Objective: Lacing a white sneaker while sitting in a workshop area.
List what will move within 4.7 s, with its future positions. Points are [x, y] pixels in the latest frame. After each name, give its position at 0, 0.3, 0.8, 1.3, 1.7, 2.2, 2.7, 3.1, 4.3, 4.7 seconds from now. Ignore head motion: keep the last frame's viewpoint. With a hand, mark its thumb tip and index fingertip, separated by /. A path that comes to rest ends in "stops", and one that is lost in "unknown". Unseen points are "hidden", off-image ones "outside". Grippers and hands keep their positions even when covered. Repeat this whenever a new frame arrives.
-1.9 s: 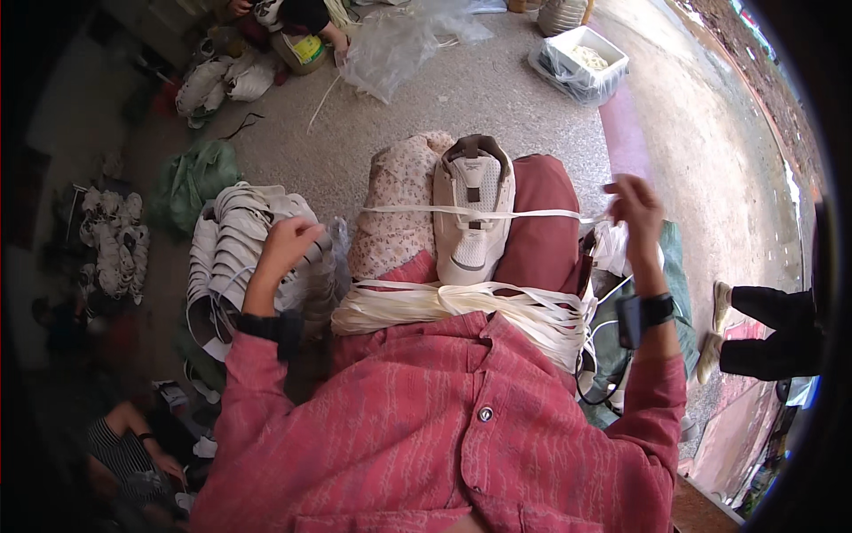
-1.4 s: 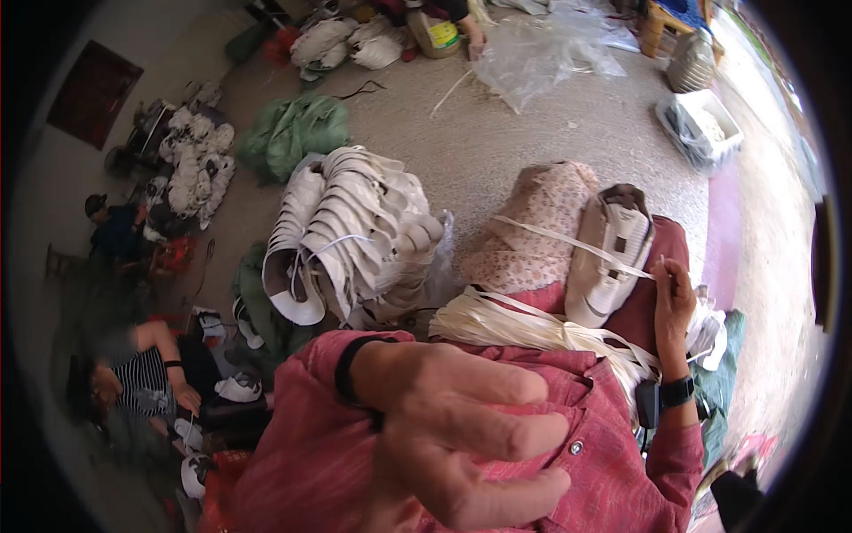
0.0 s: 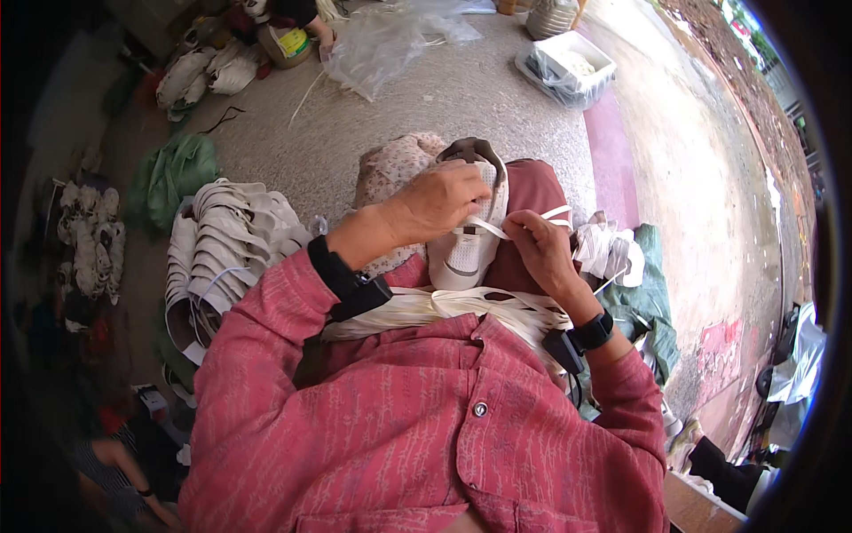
flat white shoelace: [485, 227] [488, 232] [485, 234] [489, 238] [489, 239] [491, 233] [467, 219] stops
left hand: [480, 207]/[485, 194] [488, 213]/[490, 204] [482, 215]/[487, 210] [483, 219]/[488, 211] [484, 217]/[490, 209] [471, 194]/[471, 190] [281, 111]/[272, 98] [435, 207]/[435, 187] [454, 184]/[444, 178] [348, 194]/[366, 193]
right hand: [512, 228]/[512, 222] [508, 232]/[506, 231] [496, 226]/[494, 230] [503, 228]/[500, 197] [501, 222]/[511, 204] [508, 208]/[508, 204] [518, 199]/[512, 195] [500, 235]/[509, 235] [514, 203]/[517, 191] [541, 203]/[536, 197]

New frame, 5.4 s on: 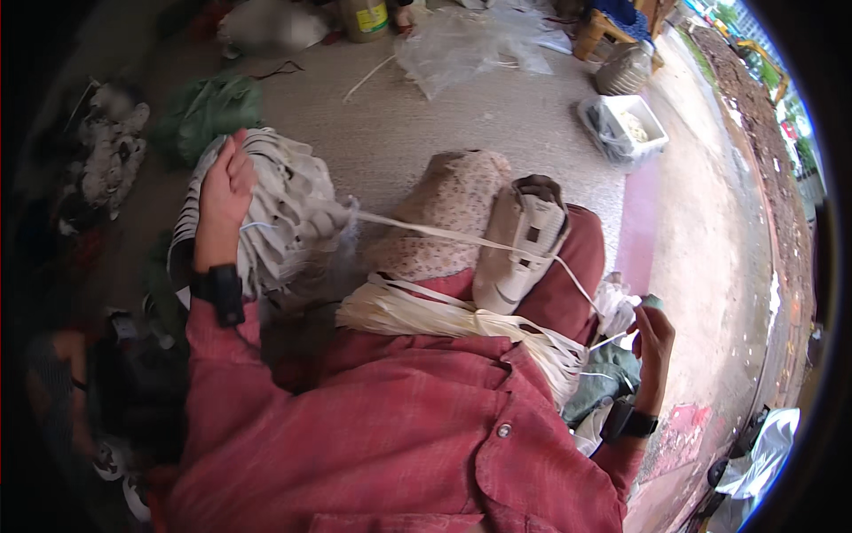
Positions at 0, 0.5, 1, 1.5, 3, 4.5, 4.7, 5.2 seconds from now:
white sneaker with brown lining: [522, 245] [522, 245] [522, 245] [527, 239] [528, 246] [587, 260] stops
flat white shoelace: [519, 251] [505, 242] [505, 254] [513, 253] [536, 256] [549, 258] [564, 259] [524, 251]
left hand: [226, 140]/[241, 131] [194, 106]/[216, 98] [488, 227]/[482, 233] [508, 247]/[497, 249] [513, 258]/[506, 248] [179, 142]/[182, 137] [182, 143]/[189, 136] [441, 159]/[453, 171]
right hand: [642, 313]/[636, 314] [535, 252]/[527, 249] [523, 253]/[517, 255] [520, 252]/[514, 255] [663, 191]/[649, 184] [660, 284]/[643, 278] [740, 338]/[734, 345] [700, 336]/[702, 323]

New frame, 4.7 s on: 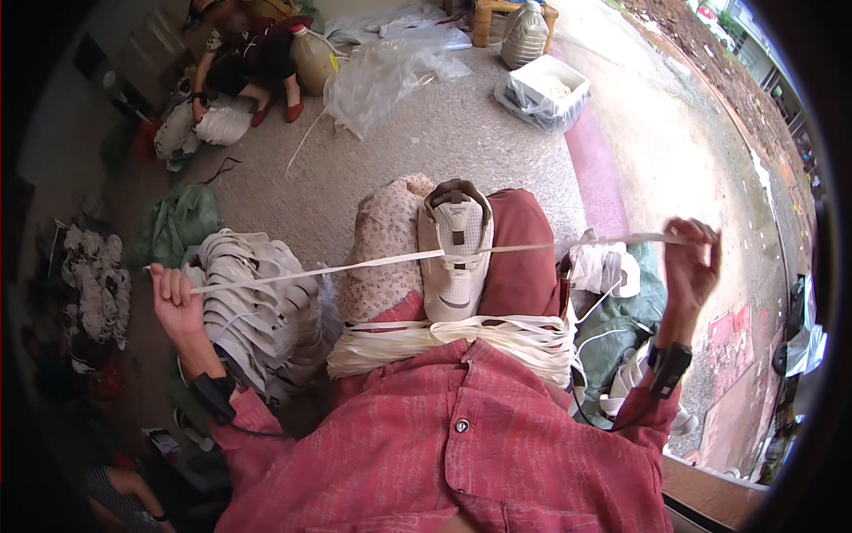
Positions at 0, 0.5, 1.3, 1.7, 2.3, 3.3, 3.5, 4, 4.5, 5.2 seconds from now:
flat white shoelace: [457, 255] [461, 255] [464, 256] [514, 278] [544, 316] [459, 249] stops
left hand: [153, 270]/[156, 264] [340, 214]/[358, 218] [446, 223]/[456, 206] [501, 269]/[505, 266] [552, 260]/[576, 222] [243, 206]/[257, 206] [230, 248]/[240, 242] [201, 256]/[208, 243] [342, 215]/[344, 221] [431, 255]/[420, 259]
right hand: [718, 235]/[715, 245] [687, 252]/[684, 238] [538, 252]/[527, 249] [583, 370]/[546, 361] [471, 350]/[454, 337] [689, 242]/[683, 231] [678, 244]/[673, 241] [679, 247]/[675, 240] [535, 226]/[533, 223] [499, 248]/[501, 249]

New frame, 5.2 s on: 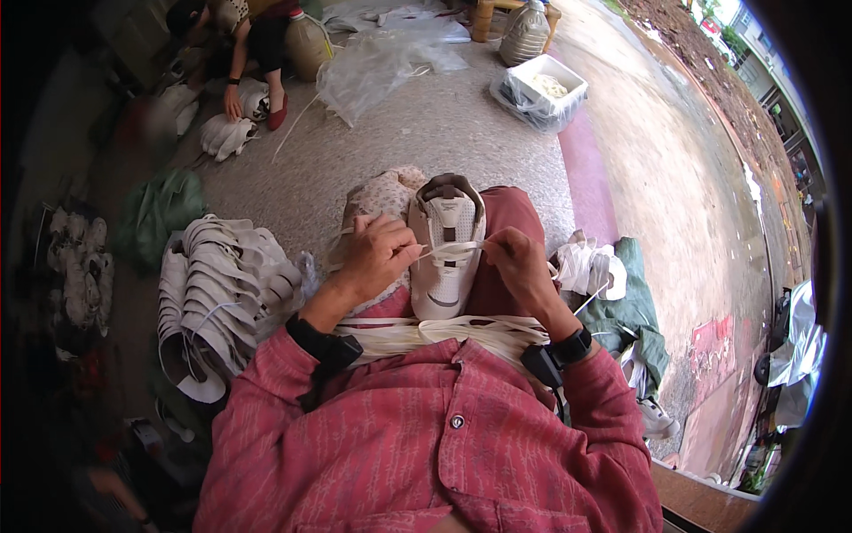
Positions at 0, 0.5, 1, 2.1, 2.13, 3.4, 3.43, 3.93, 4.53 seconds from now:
white sneaker with brown lining: [446, 248] [446, 248] [447, 248] [444, 248] [446, 248] [443, 248] [446, 248] [450, 252] [452, 266]
flat white shoelace: [451, 249] [452, 248] [453, 250] [458, 250] [459, 250] [454, 250] [457, 250] [467, 250] [488, 251]
left hand: [419, 250]/[407, 254] [427, 238]/[414, 244] [431, 238]/[421, 240] [431, 254]/[428, 240] [434, 255]/[431, 242] [435, 254]/[433, 245] [436, 254]/[436, 243] [452, 237]/[460, 232] [461, 229]/[459, 229]
right hand: [488, 246]/[490, 247] [477, 244]/[483, 242] [482, 245]/[485, 244] [502, 175]/[499, 168] [512, 170]/[510, 165] [622, 138]/[616, 124] [597, 147]/[592, 132] [485, 254]/[477, 220] [483, 244]/[482, 222]

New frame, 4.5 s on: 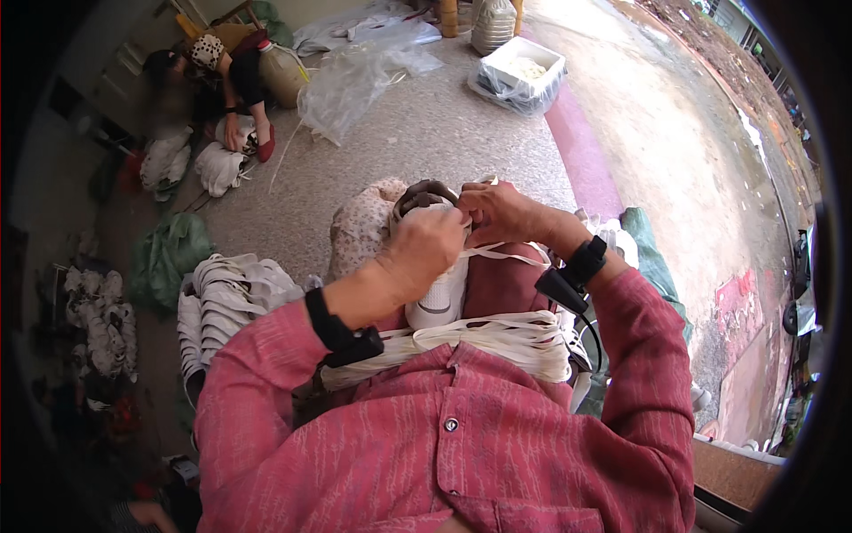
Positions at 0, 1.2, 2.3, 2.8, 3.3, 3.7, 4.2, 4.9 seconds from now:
white sneaker with brown lining: [442, 272] [434, 255] stops
flat white shoelace: [477, 251] [440, 246] [433, 241] [435, 242] [440, 243] [440, 239] [444, 237] [434, 242]
left hand: [444, 233]/[443, 234] [427, 223]/[413, 215] [397, 201]/[403, 210] [427, 224]/[421, 225] [427, 257]/[416, 244] [421, 249]/[416, 241] [423, 250]/[420, 240] [424, 268]/[426, 231]
right hand: [472, 244]/[468, 222] [470, 251]/[476, 259] [476, 264]/[467, 268] [443, 208]/[448, 197] [449, 218]/[455, 208] [451, 212]/[454, 210] [473, 240]/[474, 210] [457, 216]/[458, 208]

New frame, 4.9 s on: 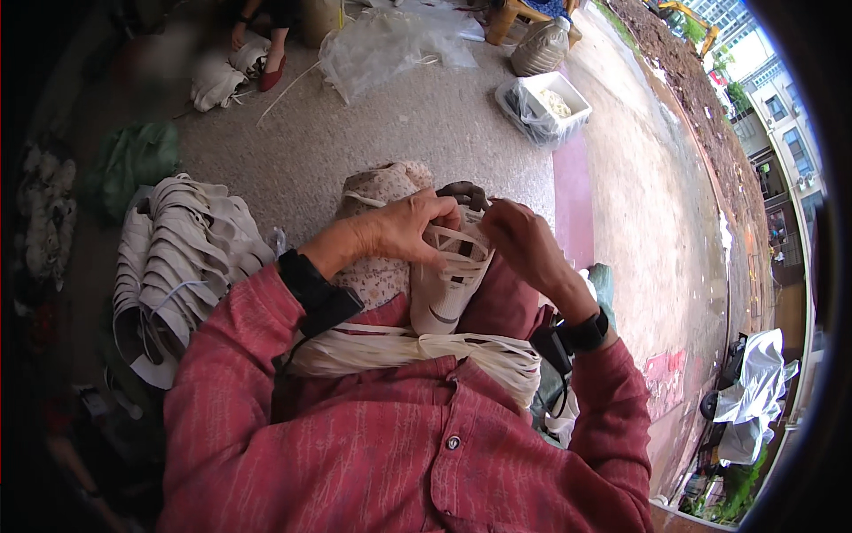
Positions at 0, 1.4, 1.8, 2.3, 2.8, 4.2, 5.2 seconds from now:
flat white shoelace: [458, 247] [474, 260] [444, 255] [454, 259] [457, 258] [458, 259] [454, 277]
left hand: [440, 270]/[451, 231] [443, 244]/[439, 229] [447, 248]/[455, 207] [452, 253]/[468, 214] [459, 245]/[472, 221] [454, 243]/[468, 224] [466, 222]/[477, 193]
right hand: [491, 229]/[494, 222] [670, 260]/[664, 269] [655, 312]/[654, 303] [675, 281]/[673, 266] [628, 273]/[620, 271] [478, 255]/[480, 248] [332, 162]/[330, 167]

